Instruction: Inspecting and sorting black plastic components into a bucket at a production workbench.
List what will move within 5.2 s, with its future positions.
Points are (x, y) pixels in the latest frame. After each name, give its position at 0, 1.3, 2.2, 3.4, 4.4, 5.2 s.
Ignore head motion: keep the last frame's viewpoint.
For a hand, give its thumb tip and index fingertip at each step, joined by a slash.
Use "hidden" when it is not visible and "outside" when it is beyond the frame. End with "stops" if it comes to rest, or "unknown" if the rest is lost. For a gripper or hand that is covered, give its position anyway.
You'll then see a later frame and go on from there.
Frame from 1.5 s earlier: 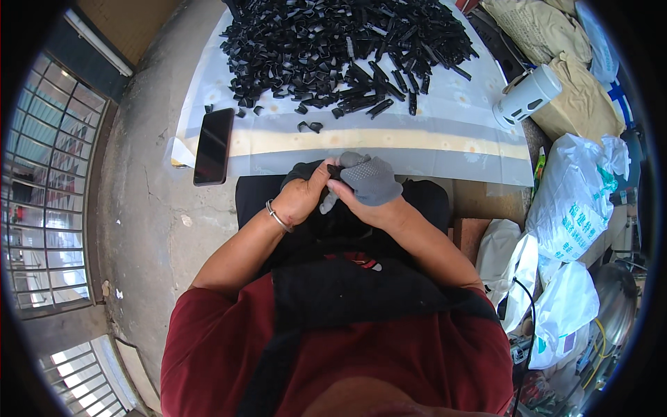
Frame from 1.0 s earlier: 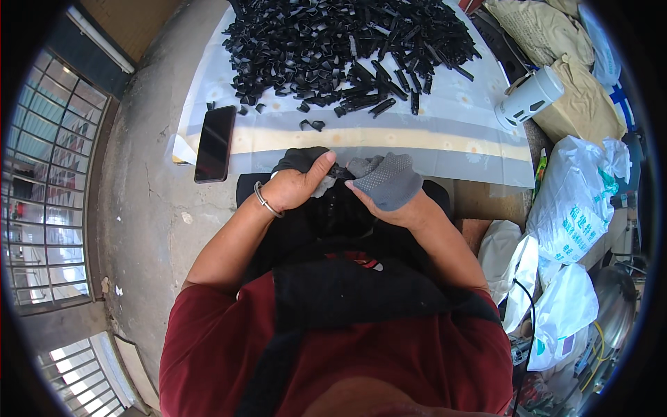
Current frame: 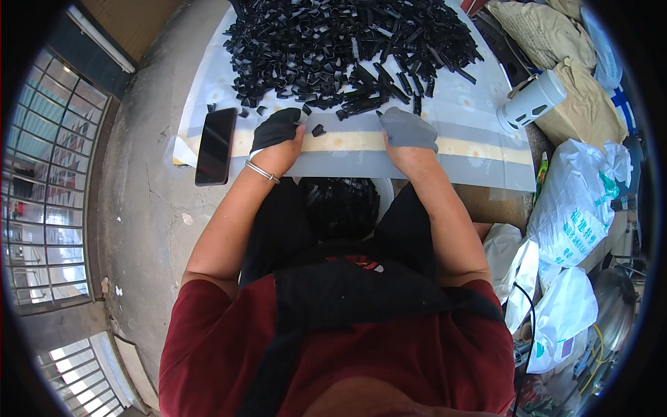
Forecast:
long black plastic piece: (379, 114) (347, 168) hidden hidden hidden hidden
small black plastic cap: (299, 123) (335, 164) hidden hidden hidden hidden
long black plastic piece: hidden hidden hidden (357, 160) (346, 174) hidden
left hand: (303, 126)/(300, 119) (333, 158)/(345, 162) (334, 167)/(324, 170) (339, 163)/(338, 161) (342, 152)/(339, 164) (333, 114)/(338, 109)
right hand: (381, 127)/(386, 118) (341, 180)/(345, 167) (342, 184)/(344, 170) (350, 170)/(358, 166) (353, 187)/(356, 178) (379, 129)/(374, 116)

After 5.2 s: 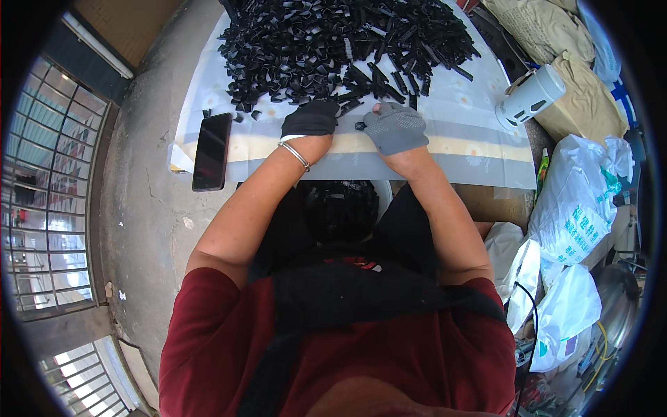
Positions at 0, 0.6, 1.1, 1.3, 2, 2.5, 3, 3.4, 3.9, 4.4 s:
long black plastic piece: (361, 125) (340, 165) (341, 175) hidden hidden hidden hidden hidden hidden hidden
long black plastic piece: (349, 106) (349, 106) (349, 106) (349, 106) (341, 115) (330, 153) (341, 161) (339, 169) hidden hidden
small black plastic cap: (299, 113) (299, 113) (299, 113) (299, 113) (317, 144) (331, 168) hidden hidden hidden hidden
left hand: (327, 116)/(333, 111) (334, 149)/(337, 159) (336, 154)/(333, 166) (336, 166)/(331, 178) (304, 118)/(306, 110) (335, 166)/(333, 136) (322, 145)/(329, 162) (328, 148)/(334, 162) (330, 156)/(318, 159) (312, 120)/(322, 112)
right hand: (374, 130)/(369, 117) (342, 173)/(348, 159) (346, 183)/(346, 170) (340, 188)/(338, 175) (357, 114)/(355, 107) (345, 163)/(341, 143) (344, 174)/(348, 160) (350, 177)/(351, 156) (343, 179)/(349, 166) (367, 116)/(366, 103)

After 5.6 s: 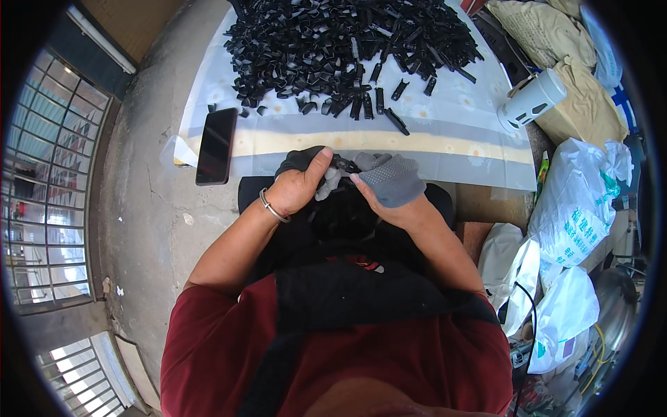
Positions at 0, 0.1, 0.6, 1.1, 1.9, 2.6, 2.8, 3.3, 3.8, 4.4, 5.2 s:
long black plastic piece: (397, 121) (397, 121) (389, 114) (374, 124) (344, 171) (342, 170) hidden hidden hidden hidden hidden
long black plastic piece: (368, 106) (368, 106) (368, 106) (368, 106) (368, 106) (368, 106) (368, 106) (369, 101) (372, 109) (352, 133) (344, 169)
left hand: (328, 150)/(333, 162) (332, 155)/(335, 169) (307, 112)/(301, 99) (303, 120)/(299, 111) (342, 173)/(332, 146) (330, 153)/(333, 169) (340, 160)/(337, 171) (306, 117)/(311, 103) (307, 124)/(296, 109) (304, 124)/(302, 107) (320, 154)/(326, 160)
right hand: (355, 179)/(359, 165) (353, 181)/(357, 164) (397, 136)/(393, 124) (381, 134)/(379, 125) (348, 180)/(348, 166) (354, 182)/(356, 168) (340, 184)/(344, 171) (361, 123)/(368, 117) (380, 123)/(385, 119) (357, 143)/(359, 133) (348, 179)/(353, 168)

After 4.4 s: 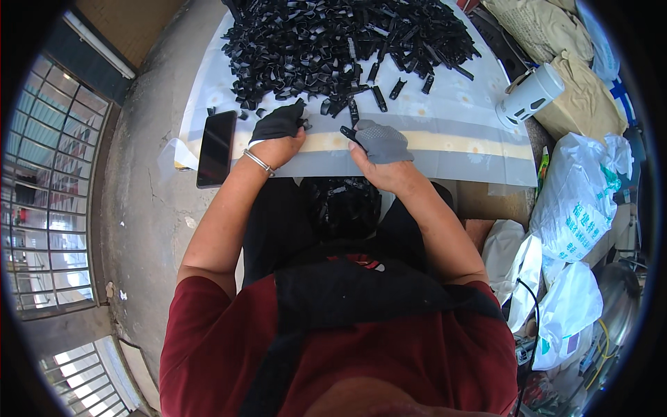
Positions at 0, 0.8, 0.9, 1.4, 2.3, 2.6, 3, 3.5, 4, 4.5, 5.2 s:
long black plastic piece: (349, 133) (343, 169) (341, 170) hidden hidden hidden hidden hidden hidden hidden hidden
long black plastic piece: (353, 113) (353, 113) (353, 113) (353, 113) (341, 143) (339, 161) (338, 169) (333, 171) (331, 161) hidden hidden
small black plastic cap: hidden (309, 135) (309, 135) (309, 135) (333, 163) (329, 158) hidden hidden hidden hidden hidden
long black plastic piece: hidden hidden hidden hidden (338, 106) (338, 106) (338, 106) (338, 106) (338, 106) (338, 106) (357, 114)
left hand: (302, 126)/(299, 109) (318, 155)/(325, 161) (319, 156)/(325, 163) (334, 167)/(332, 174) (327, 159)/(317, 149) (331, 166)/(325, 165) (324, 148)/(331, 165) (330, 156)/(329, 169) (328, 151)/(328, 168) (318, 129)/(308, 128) (314, 127)/(317, 117)
right hand: (355, 143)/(356, 133) (347, 179)/(351, 168) (347, 181)/(352, 169) (340, 191)/(342, 176) (353, 159)/(354, 147) (338, 175)/(342, 161) (349, 180)/(353, 168) (336, 180)/(337, 173) (341, 178)/(342, 167) (341, 146)/(347, 138) (368, 127)/(368, 116)

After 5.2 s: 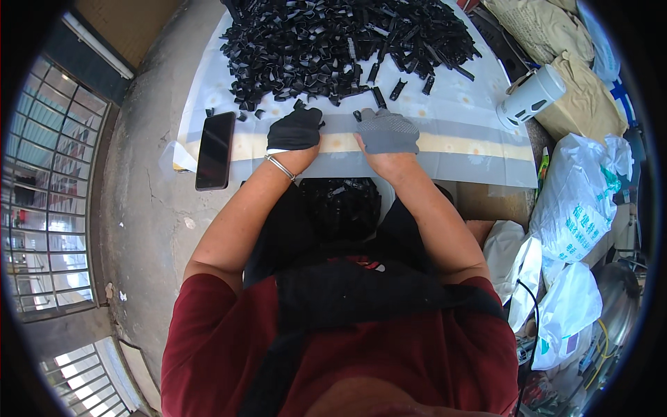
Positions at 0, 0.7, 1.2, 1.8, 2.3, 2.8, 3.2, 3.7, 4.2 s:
long black plastic piece: (357, 116) (333, 169) hidden hidden hidden hidden hidden hidden hidden
long black plastic piece: (379, 98) (379, 98) (379, 98) (360, 112) (344, 125) (323, 153) (338, 163) hidden hidden
left hand: (314, 128)/(317, 119) (327, 165)/(332, 164) (327, 157)/(330, 169) (318, 128)/(318, 114) (314, 130)/(310, 115) (314, 143)/(318, 160) (314, 142)/(321, 164) (329, 155)/(328, 166) (339, 106)/(333, 92)
right hand: (368, 128)/(368, 118) (333, 181)/(337, 164) (343, 182)/(344, 166) (387, 107)/(378, 100) (346, 130)/(349, 117) (323, 159)/(330, 146) (345, 170)/(351, 158) (334, 181)/(334, 166) (407, 104)/(400, 90)

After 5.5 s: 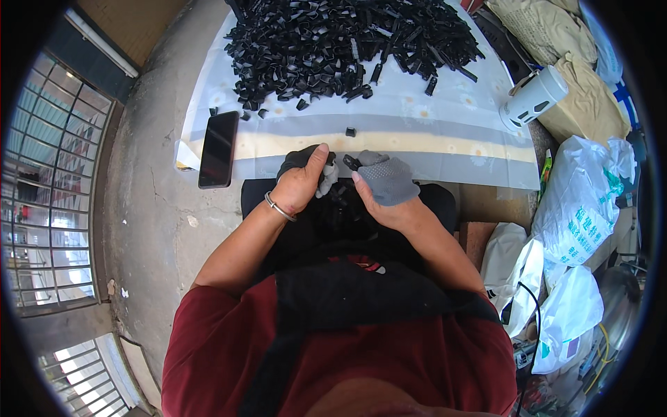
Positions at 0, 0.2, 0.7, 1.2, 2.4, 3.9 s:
small black plastic cap: (350, 132) (350, 132) (350, 132) hidden (335, 145) hidden
long black plastic piece: hidden hidden hidden hidden (389, 119) (348, 166)
left hand: (322, 146)/(332, 164) (328, 147)/(334, 166) (341, 159)/(338, 168) (353, 139)/(350, 131) (333, 145)/(326, 136) (328, 146)/(336, 162)
right hand: (351, 178)/(355, 165) (351, 179)/(355, 169) (343, 184)/(344, 169) (351, 106)/(355, 100) (399, 125)/(399, 115) (358, 179)/(360, 167)

